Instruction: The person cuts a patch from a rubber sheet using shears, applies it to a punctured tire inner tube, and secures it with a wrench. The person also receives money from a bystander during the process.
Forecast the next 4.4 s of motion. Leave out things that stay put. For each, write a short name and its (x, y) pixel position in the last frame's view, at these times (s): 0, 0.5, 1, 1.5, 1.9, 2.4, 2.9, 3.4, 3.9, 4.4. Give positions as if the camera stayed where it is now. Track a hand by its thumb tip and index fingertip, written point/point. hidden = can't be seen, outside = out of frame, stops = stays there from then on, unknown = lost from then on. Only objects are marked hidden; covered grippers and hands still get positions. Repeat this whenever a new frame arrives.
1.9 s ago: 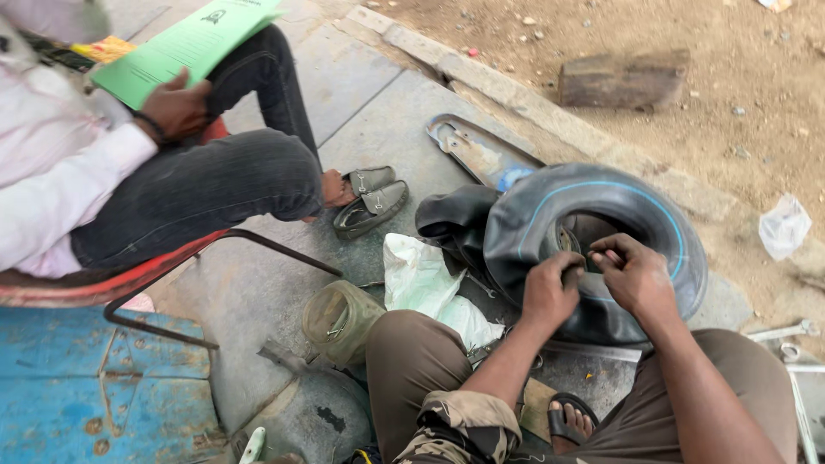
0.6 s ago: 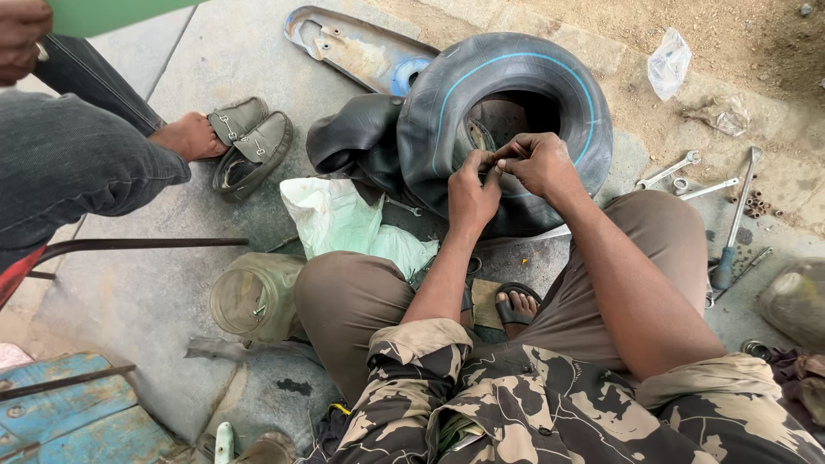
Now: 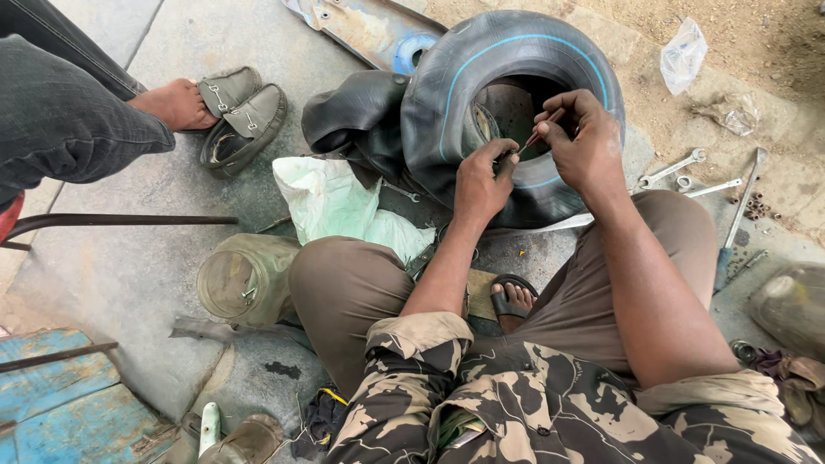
black inner tube with blue stripe: (513, 116) (511, 117) (519, 123) (518, 130) (514, 124) (514, 128) (515, 127) (517, 128) stops
small red-handled valve tool: (541, 130) (531, 134) (536, 151) (542, 151) (535, 145) (535, 149) (544, 147) (539, 147) stops
right hand: (542, 123)/(547, 108) (539, 126)/(541, 118) (540, 134)/(567, 137) (544, 143)/(562, 130) (550, 134)/(568, 141) (549, 136)/(564, 140) (542, 139)/(559, 137) (549, 138)/(558, 137) (552, 145)/(555, 138) (549, 135)/(559, 139)

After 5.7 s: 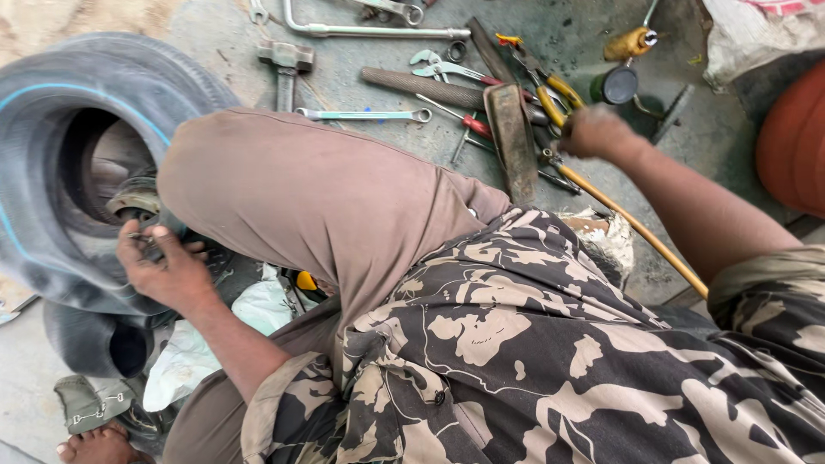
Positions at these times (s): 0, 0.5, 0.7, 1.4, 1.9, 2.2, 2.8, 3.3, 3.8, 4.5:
black inner tube with blue stripe: (97, 174) (126, 198) (128, 212) (86, 233) (86, 240) (89, 237) (87, 225) (86, 242) (70, 249) (36, 300)
yellow air hose with brass nozzle: (625, 217) (586, 186) (484, 172) (273, 284) (329, 222) (338, 226) (353, 216) (342, 213) (326, 216) (280, 238)
left hand: (160, 226)/(137, 221) (132, 242)/(99, 244) (140, 239)/(117, 231) (137, 249)/(151, 239) (91, 250)/(170, 244) (90, 243)/(170, 239) (96, 238)/(172, 226) (88, 247)/(162, 241) (82, 260)/(123, 246) (107, 317)/(117, 336)
right hand: (550, 144)/(567, 137) (536, 143)/(539, 132) (433, 62)/(390, 130) (114, 265)/(145, 276) (160, 223)/(148, 204) (163, 229)/(146, 213) (163, 227)/(149, 208) (139, 230)/(137, 213) (119, 219)/(127, 205) (24, 209)/(57, 229)

